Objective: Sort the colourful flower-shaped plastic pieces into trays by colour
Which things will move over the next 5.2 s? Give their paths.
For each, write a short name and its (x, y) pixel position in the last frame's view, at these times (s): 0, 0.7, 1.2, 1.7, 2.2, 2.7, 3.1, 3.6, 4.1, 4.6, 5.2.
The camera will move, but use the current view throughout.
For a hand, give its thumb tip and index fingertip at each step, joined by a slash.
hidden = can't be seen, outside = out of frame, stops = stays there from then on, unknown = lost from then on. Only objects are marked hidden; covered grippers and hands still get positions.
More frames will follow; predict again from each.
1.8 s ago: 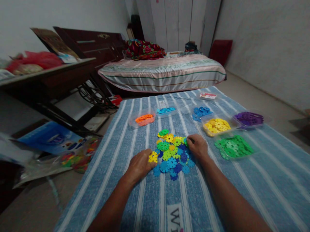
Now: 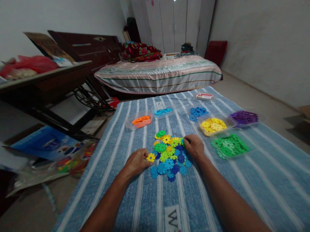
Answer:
large yellow flower piece: (151, 157) (156, 153) hidden hidden hidden hidden hidden hidden hidden hidden hidden
left hand: (150, 163)/(148, 160) (156, 152)/(151, 154) (188, 128)/(188, 127) (177, 162)/(177, 156) (174, 144)/(174, 143) (174, 143)/(175, 139) (174, 137)/(172, 139) (174, 128)/(175, 128) (164, 143)/(167, 137) (164, 145)/(165, 139) (168, 138)/(168, 136)

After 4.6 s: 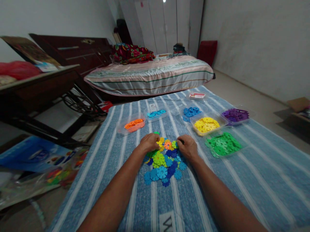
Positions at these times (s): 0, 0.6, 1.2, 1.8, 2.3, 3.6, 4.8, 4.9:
left hand: (158, 149)/(159, 143) (162, 141)/(161, 139) (166, 137)/(167, 138) (167, 150)/(166, 146) (161, 144)/(159, 145) (152, 143)/(150, 142) (165, 143)/(165, 145) (161, 147)/(161, 150)

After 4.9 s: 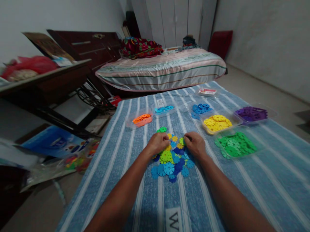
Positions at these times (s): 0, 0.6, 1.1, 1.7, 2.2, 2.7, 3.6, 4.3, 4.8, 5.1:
green flower piece: hidden (157, 148) (153, 145) stops
left hand: (168, 143)/(168, 145) (159, 151)/(159, 146) (153, 146)/(152, 142) (155, 156)/(152, 153) (151, 154)/(152, 152) (151, 153)/(152, 151) (155, 154)/(151, 158) (179, 129)/(180, 130) (167, 158)/(164, 159) (166, 160)/(163, 161)

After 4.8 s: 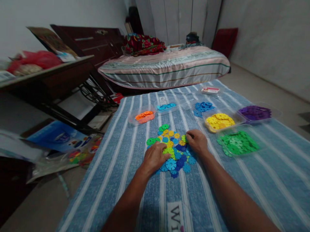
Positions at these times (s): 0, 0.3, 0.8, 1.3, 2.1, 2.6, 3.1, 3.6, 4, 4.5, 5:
small yellow flower piece: hidden hidden hidden hidden hidden hidden (181, 141) (188, 131) hidden hidden hidden
left hand: (168, 154)/(166, 155) (168, 156)/(164, 157) (165, 152)/(165, 153) (168, 155)/(165, 153) (197, 118)/(194, 117) (180, 143)/(180, 143) (181, 144)/(178, 143) (187, 131)/(186, 132) (189, 127)/(190, 128) (184, 137)/(183, 135) (182, 136)/(180, 136)
right hand: (188, 134)/(185, 136) (188, 134)/(185, 136) (188, 134)/(185, 135) (187, 134)/(185, 135) (189, 133)/(185, 132) (182, 137)/(182, 132) (186, 136)/(184, 135) (194, 128)/(192, 127) stops

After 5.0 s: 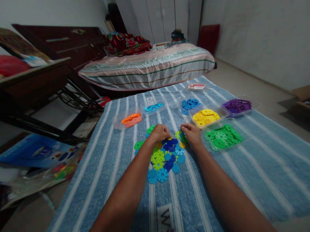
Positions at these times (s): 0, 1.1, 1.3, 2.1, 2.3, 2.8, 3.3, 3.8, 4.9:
small yellow flower piece: hidden hidden hidden (160, 145) (160, 145) (160, 145) (160, 145) (160, 145) (170, 135)
left hand: (171, 137)/(168, 137) (183, 146)/(182, 145) (181, 144)/(181, 146) (174, 125)/(175, 125) (161, 133)/(163, 134) (164, 139)/(164, 137) (170, 131)/(168, 132) (167, 130)/(168, 131) (170, 134)/(169, 136)

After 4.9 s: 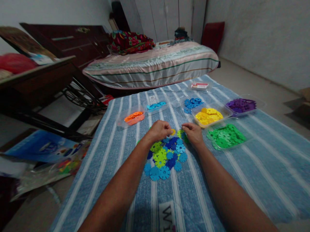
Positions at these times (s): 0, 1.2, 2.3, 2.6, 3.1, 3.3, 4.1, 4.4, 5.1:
small yellow flower piece: hidden (173, 145) (172, 138) hidden hidden hidden hidden hidden hidden
left hand: (172, 132)/(171, 134) (173, 146)/(172, 145) (172, 138)/(171, 140) (192, 114)/(190, 112) (160, 132)/(161, 131) (161, 134)/(162, 133) (161, 136)/(161, 133) (159, 135)/(160, 133) (180, 113)/(179, 111)

